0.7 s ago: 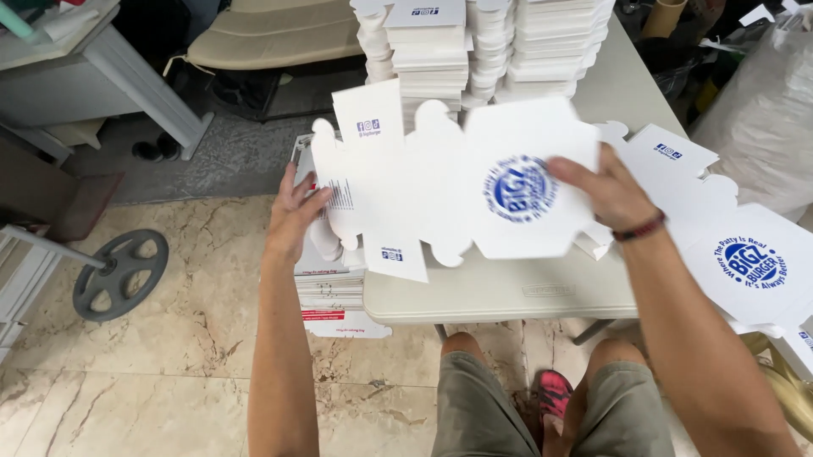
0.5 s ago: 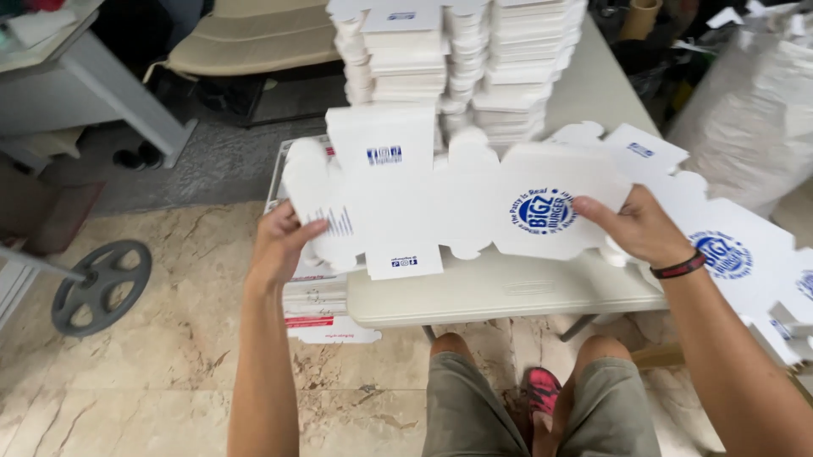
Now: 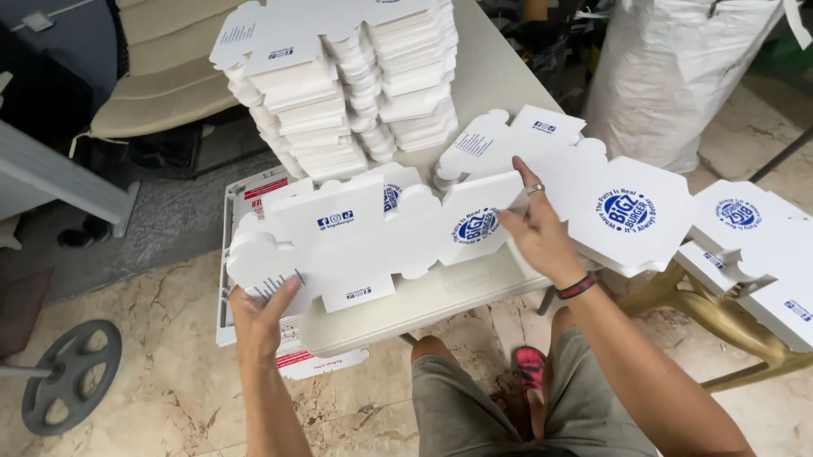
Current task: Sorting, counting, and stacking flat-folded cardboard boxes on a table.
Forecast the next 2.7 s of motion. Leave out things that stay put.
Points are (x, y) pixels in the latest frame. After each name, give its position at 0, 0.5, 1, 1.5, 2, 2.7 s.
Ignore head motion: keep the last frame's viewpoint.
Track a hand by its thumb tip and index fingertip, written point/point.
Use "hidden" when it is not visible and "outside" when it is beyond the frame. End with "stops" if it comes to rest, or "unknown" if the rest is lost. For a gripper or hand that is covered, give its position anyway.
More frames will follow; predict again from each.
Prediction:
bunch of flat white burger boxes with blue logo: (387, 235) (408, 324) (451, 367) (468, 413) (533, 427) (546, 413)
left hand: (296, 282)/(286, 261) (281, 371)/(290, 357) (347, 362)/(366, 335) (376, 424)/(376, 402) (484, 346)/(484, 379) (453, 351)/(454, 391)
right hand: (507, 207)/(514, 162) (538, 233)/(533, 206) (537, 264)/(544, 303) (507, 330)/(548, 336) (487, 378)/(543, 377) (580, 417)/(633, 419)

